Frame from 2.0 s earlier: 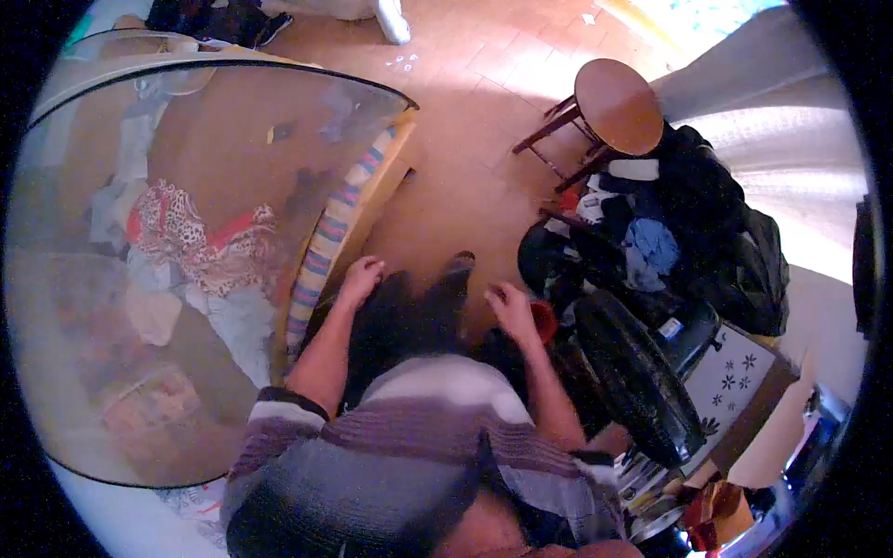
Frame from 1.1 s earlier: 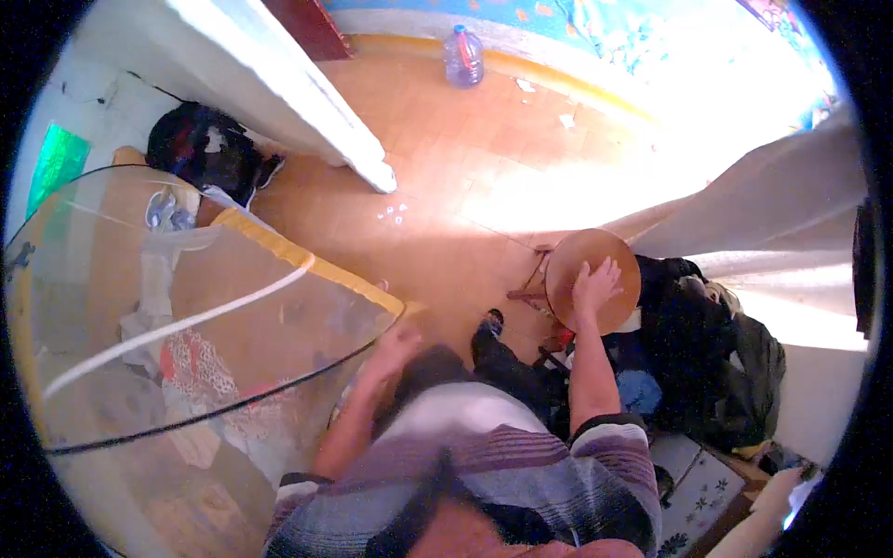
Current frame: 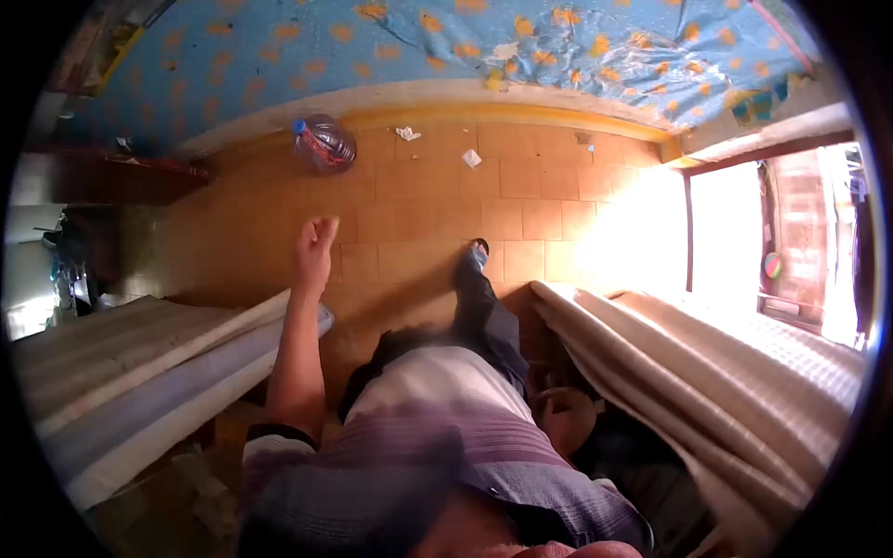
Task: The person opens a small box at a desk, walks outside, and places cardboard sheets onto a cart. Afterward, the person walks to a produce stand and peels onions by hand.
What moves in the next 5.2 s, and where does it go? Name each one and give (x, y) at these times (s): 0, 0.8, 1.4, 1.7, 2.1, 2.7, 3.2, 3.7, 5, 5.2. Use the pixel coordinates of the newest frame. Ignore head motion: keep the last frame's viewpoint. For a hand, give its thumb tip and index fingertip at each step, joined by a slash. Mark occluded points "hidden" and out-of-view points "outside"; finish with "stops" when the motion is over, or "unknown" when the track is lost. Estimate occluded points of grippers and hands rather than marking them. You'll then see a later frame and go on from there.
left hand: (331, 219)/(333, 226) outside outside outside outside outside outside/(307, 5) (510, 41)/(493, 53) (642, 91)/(639, 93) (679, 105)/(672, 107)
right hand: (548, 390)/(561, 392) (525, 248)/(517, 261) (533, 199)/(542, 197) (581, 165)/(577, 175) (560, 219)/(562, 228) (600, 195)/(596, 208) (638, 146)/(631, 155) (682, 182)/(675, 191) (731, 225)/(726, 227) (741, 235)/(736, 236)

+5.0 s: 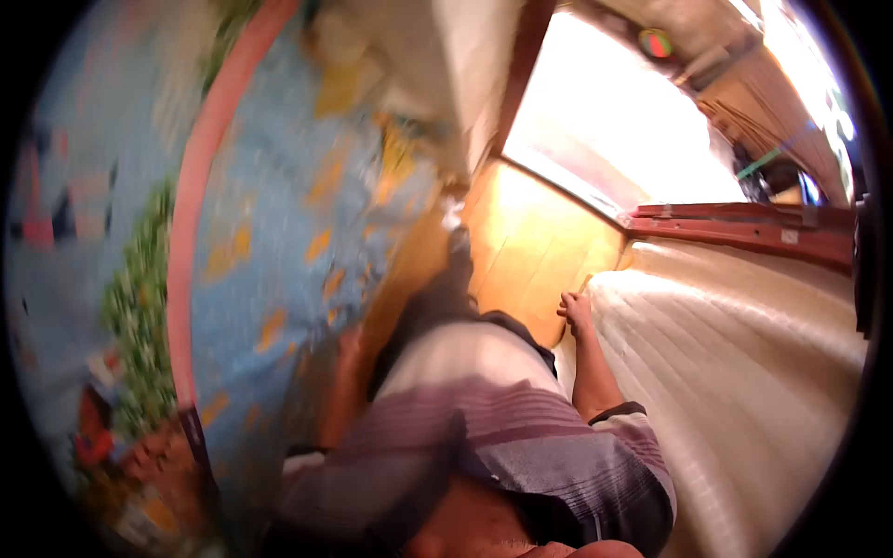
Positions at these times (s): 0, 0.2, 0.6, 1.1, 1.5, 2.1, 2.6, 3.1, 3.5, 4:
left hand: (361, 330)/(363, 333) (387, 281)/(388, 288) (464, 174)/(460, 176) (510, 163)/(508, 172) (538, 116)/(535, 129) (538, 65)/(542, 75) (509, 6)/(509, 16) outside outside outside
right hand: (564, 293)/(562, 296) (588, 278)/(583, 282) (625, 271)/(619, 277) (679, 193)/(674, 195) (669, 154)/(666, 158) (631, 15)/(630, 23) outside outside outside outside

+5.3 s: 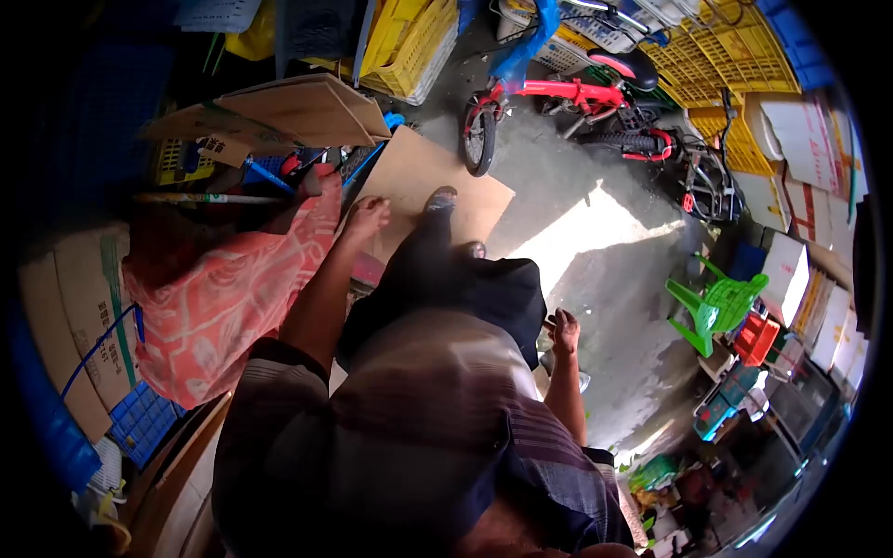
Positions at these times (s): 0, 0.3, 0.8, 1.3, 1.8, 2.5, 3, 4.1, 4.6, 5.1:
flattened cardboard sheet with red lettering: (426, 193) (426, 193) (426, 193) (426, 193) (426, 193) (426, 193) (399, 242) (476, 299) (550, 300) (646, 313)
flattened cardboard box with watermelon print: (272, 119) (272, 119) (272, 119) (272, 119) (272, 119) (272, 119) (272, 119) (274, 117) (385, 161) (542, 289)
left hand: (387, 200)/(385, 203) (392, 255)/(394, 256) (482, 302)/(486, 305) (540, 282)/(532, 293) (535, 266)/(523, 280) (534, 264)/(526, 281) (536, 265)/(530, 280) (529, 328)/(510, 332) (603, 318)/(603, 315) (689, 327)/(685, 322)
right hand: (559, 309)/(556, 308) (598, 230)/(596, 233) (569, 171)/(573, 175) (466, 173)/(470, 165) (432, 172)/(430, 164) (392, 180)/(390, 172) (376, 183)/(374, 178) (252, 103)/(248, 105) (400, 127)/(377, 131) (569, 327)/(555, 320)

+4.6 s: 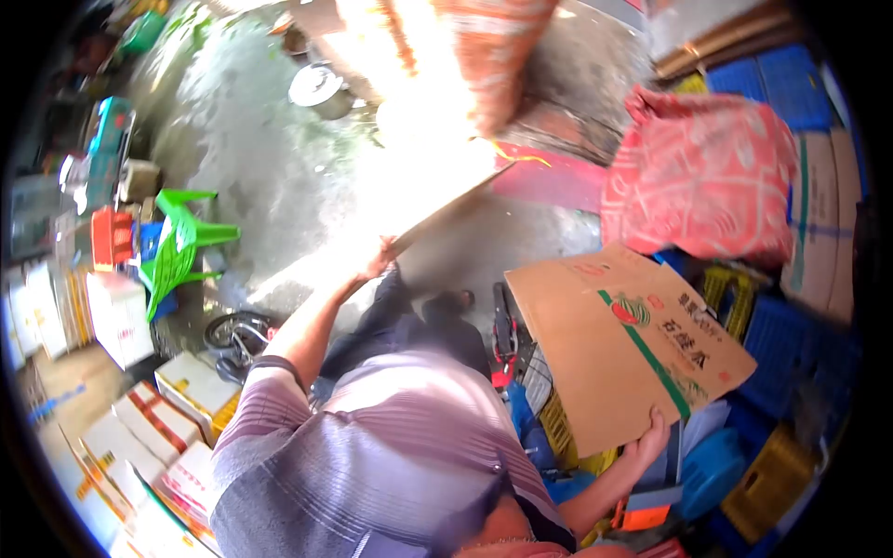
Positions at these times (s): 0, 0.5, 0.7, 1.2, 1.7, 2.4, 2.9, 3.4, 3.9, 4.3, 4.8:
flattened cardboard sheet with red lettering: (426, 216) (289, 234) (235, 236) (153, 256) (133, 217) (105, 165) (110, 147) (91, 140) (73, 143) (61, 157) (51, 166)
flattened cardboard box with watermelon print: (625, 342) (419, 234) (342, 202) (209, 151) (168, 110) (136, 54) (119, 43) (90, 44) (66, 83) (90, 122) (102, 104)
left hand: (397, 251)/(392, 249) (251, 268)/(254, 266) (205, 276)/(209, 271) (113, 264)/(119, 260) (102, 225)/(106, 221) (81, 157)/(84, 157) (88, 139)/(91, 139) (74, 132)/(76, 132) (64, 132)/(65, 133) (56, 151)/(56, 155) (45, 166)/(43, 174)
right hand: (655, 409)/(659, 396) (485, 269)/(488, 259) (388, 204)/(393, 195) (215, 134)/(220, 124) (169, 97)/(171, 96) (137, 43)/(140, 41) (117, 30)/(120, 30) unknown

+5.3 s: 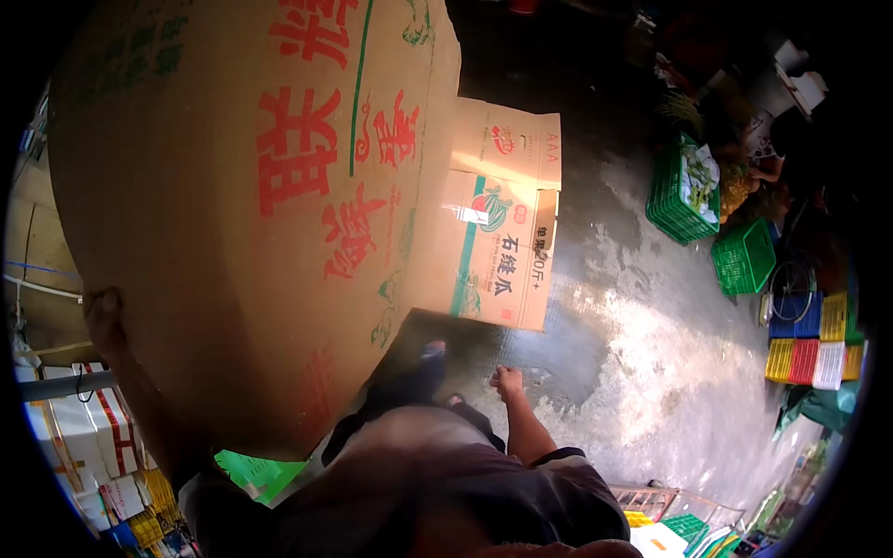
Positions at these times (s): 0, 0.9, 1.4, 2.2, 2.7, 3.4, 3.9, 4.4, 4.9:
flattened cardboard sheet with red lettering: (258, 209) (472, 204) (489, 220) (480, 196) stops
left hand: (106, 295)/(109, 273) (399, 167)/(396, 162) (443, 251)/(439, 238) (534, 331)/(526, 325) (599, 308)/(593, 298) (604, 258)/(596, 261) (670, 283)/(653, 278) (677, 232)/(663, 232) (679, 110)/(677, 115)
right hand: (496, 367)/(496, 370) (518, 435)/(517, 435) (532, 434)/(531, 434) (609, 444)/(604, 443) (614, 444)/(607, 446) (679, 386)/(672, 389) (715, 324)/(712, 325) (704, 293)/(700, 298) (693, 216)/(690, 217)

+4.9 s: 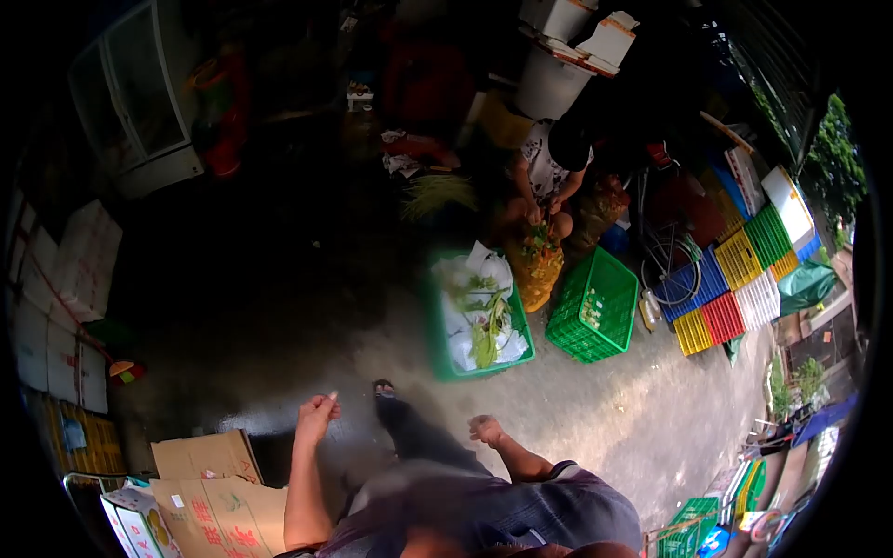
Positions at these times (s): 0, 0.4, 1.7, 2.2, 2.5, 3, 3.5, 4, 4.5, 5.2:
left hand: (333, 395)/(335, 404) (268, 334)/(271, 338) (251, 167)/(252, 171) (241, 100)/(244, 102) (259, 70)/(259, 75) (263, 42)/(262, 46) (270, 31)/(269, 33) outside outside outside/(284, 1)
right hand: (467, 426)/(467, 422) (434, 342)/(430, 345) (352, 115)/(353, 118) (323, 81)/(323, 82) (326, 82)/(326, 83) (314, 48)/(314, 50) (289, 4)/(289, 8) outside outside outside

